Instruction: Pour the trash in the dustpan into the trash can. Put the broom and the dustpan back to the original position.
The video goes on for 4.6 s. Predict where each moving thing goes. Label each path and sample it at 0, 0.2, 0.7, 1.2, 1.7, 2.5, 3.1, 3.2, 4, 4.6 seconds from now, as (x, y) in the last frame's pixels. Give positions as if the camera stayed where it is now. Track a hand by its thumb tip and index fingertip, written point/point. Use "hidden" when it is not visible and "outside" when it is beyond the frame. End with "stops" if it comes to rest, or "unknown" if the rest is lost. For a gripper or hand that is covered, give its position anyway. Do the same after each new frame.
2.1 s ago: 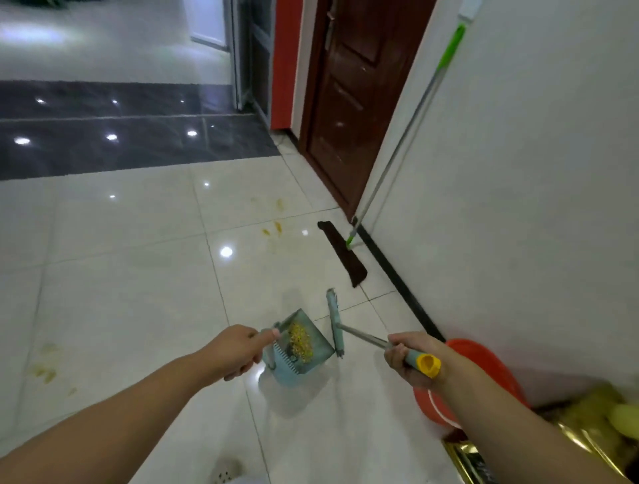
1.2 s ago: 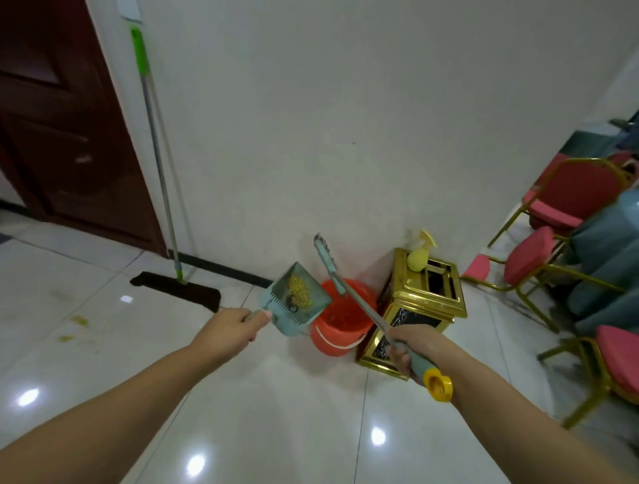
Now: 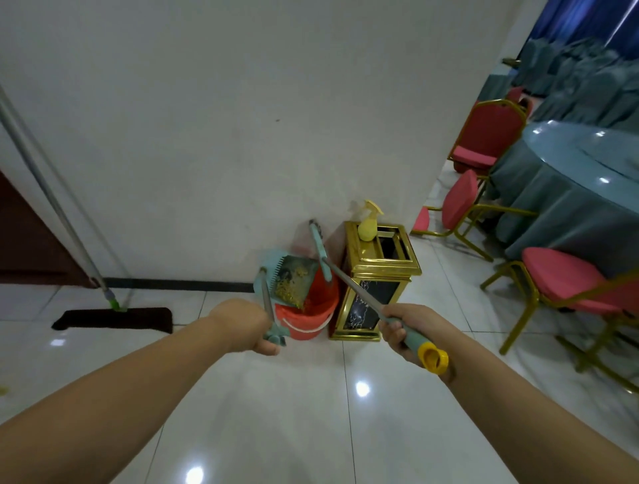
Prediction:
teal long-handled dustpan: (287, 281) (289, 282) (297, 286) (296, 278) (299, 280) (270, 288) (212, 334) (209, 345) (218, 359) (261, 358)
teal broom with yellow tip: (363, 294) (354, 303) (351, 310) (337, 305) (341, 308) (300, 321) (195, 318) (186, 314) (215, 267) (263, 261)
left hand: (279, 346)/(260, 334) (272, 351)/(261, 333) (226, 385)/(221, 367) (228, 399)/(227, 377) (245, 401)/(230, 378) (242, 333)/(216, 345) (115, 315)/(110, 355) (116, 325)/(112, 363) (205, 303)/(216, 322) (269, 298)/(283, 310)
right hand: (378, 314)/(376, 321) (377, 323)/(374, 329) (377, 317)/(373, 321) (363, 314)/(359, 319) (365, 319)/(359, 324) (339, 322)/(334, 323) (257, 306)/(253, 309) (248, 309)/(249, 306) (238, 279)/(237, 284) (287, 275)/(286, 279)

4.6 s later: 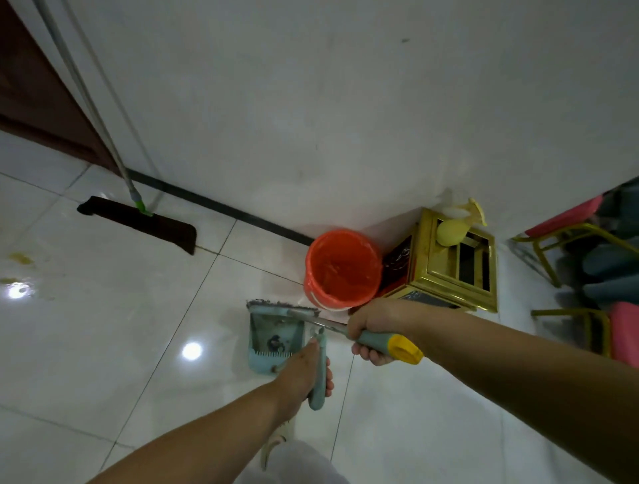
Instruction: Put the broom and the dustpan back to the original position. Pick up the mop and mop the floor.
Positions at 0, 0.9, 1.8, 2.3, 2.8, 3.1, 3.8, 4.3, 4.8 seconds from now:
teal long-handled dustpan: (278, 341) (297, 336) (362, 341) (365, 344) (324, 347) stops
teal broom with yellow tip: (329, 324) (367, 371) (422, 364) (428, 364) (333, 415) stops
flat mop with green grip: (95, 115) (95, 115) (95, 115) (95, 115) (95, 115) (95, 115) (95, 115) outside outside
left hand: (315, 337)/(330, 364) (361, 357)/(358, 371) (421, 359)/(430, 361) (431, 357)/(444, 346) (270, 256)/(284, 253) (123, 213)/(143, 211) outside outside outside
right hand: (354, 338)/(351, 341) (402, 376)/(399, 388) (469, 348)/(454, 354) (479, 307)/(459, 298) (330, 218)/(311, 212) (171, 187)/(158, 186) outside outside outside

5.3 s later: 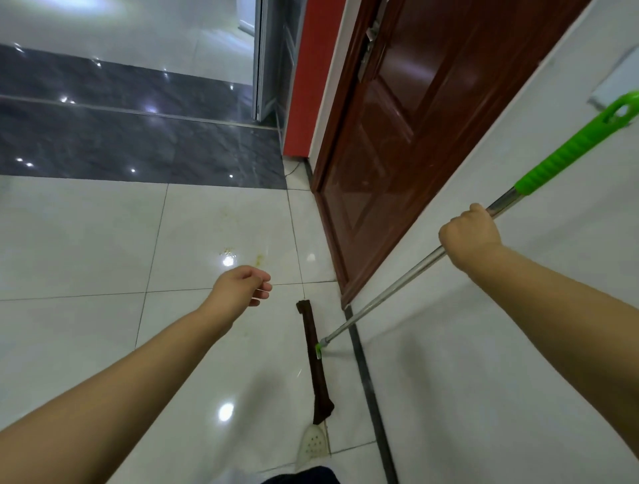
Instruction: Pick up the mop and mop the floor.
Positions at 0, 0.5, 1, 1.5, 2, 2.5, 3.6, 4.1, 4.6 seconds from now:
flat mop with green grip: (429, 261) (402, 283) (356, 399) outside outside outside outside outside (204, 407)
left hand: (255, 279)/(269, 280) (140, 334)/(158, 332) (115, 431)/(133, 431) outside outside outside outside outside (175, 399)/(174, 407)
right hand: (465, 242)/(460, 247) (454, 265)/(442, 275) (378, 479)/outside outside unknown

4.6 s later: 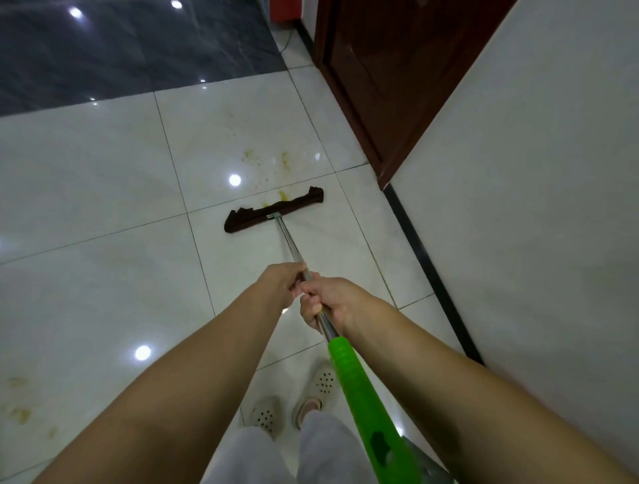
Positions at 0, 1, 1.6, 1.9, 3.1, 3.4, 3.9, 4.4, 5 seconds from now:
flat mop with green grip: (310, 281) (379, 256) (323, 187) (272, 145) (290, 171) (344, 216) (372, 207) (320, 102) (294, 28)
left hand: (305, 268)/(310, 274) (367, 258)/(371, 251) (318, 187)/(320, 184) (268, 149)/(269, 145) (283, 162)/(286, 160) (331, 211)/(336, 214) (358, 206)/(362, 206) (311, 115)/(314, 110) (289, 48)/(288, 39)
right hand: (301, 296)/(303, 286) (383, 266)/(387, 258) (323, 191)/(333, 175) (266, 148)/(265, 127) (281, 176)/(283, 165) (344, 221)/(346, 211) (372, 207)/(380, 195) (312, 91)/(322, 76) (290, 20)/(299, 3)

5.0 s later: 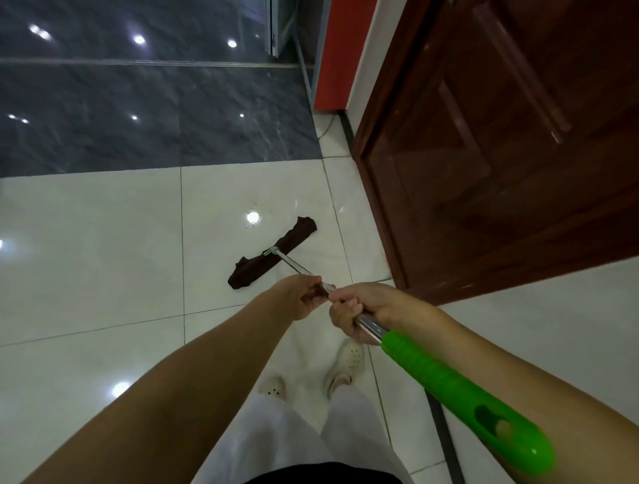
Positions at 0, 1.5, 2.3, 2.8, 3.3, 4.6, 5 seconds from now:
flat mop with green grip: (329, 291) (369, 191) (338, 155) (285, 111) (258, 62) (134, 74) (39, 115)
left hand: (320, 282)/(321, 285) (353, 194)/(360, 195) (322, 163)/(330, 162) (274, 118)/(282, 123) (247, 82)/(251, 76) (128, 97)/(132, 90) (44, 145)/(45, 134)
right hand: (326, 302)/(340, 302) (376, 187)/(385, 178) (343, 156)/(340, 155) (290, 105)/(282, 109) (267, 59)/(263, 50) (146, 62)/(132, 50) (47, 102)/(27, 82)

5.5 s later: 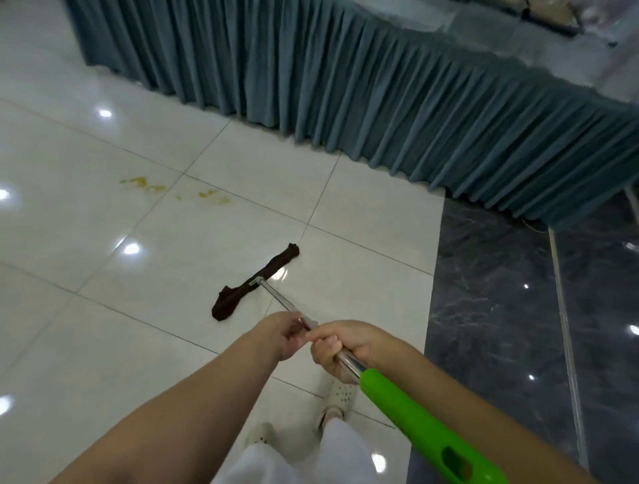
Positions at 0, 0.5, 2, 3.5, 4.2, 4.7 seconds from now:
flat mop with green grip: (312, 327) (351, 244) (248, 101) (254, 55) (157, 31) (113, 26)
left hand: (305, 321)/(309, 323) (336, 250)/(342, 249) (244, 115)/(246, 107) (244, 73)/(250, 67) (155, 53)/(157, 45) (117, 50)/(112, 39)
right hand: (304, 341)/(316, 336) (355, 242)/(366, 236) (244, 89)/(245, 84) (256, 46)/(261, 31) (153, 21)/(153, 9) (113, 21)/(111, 7)

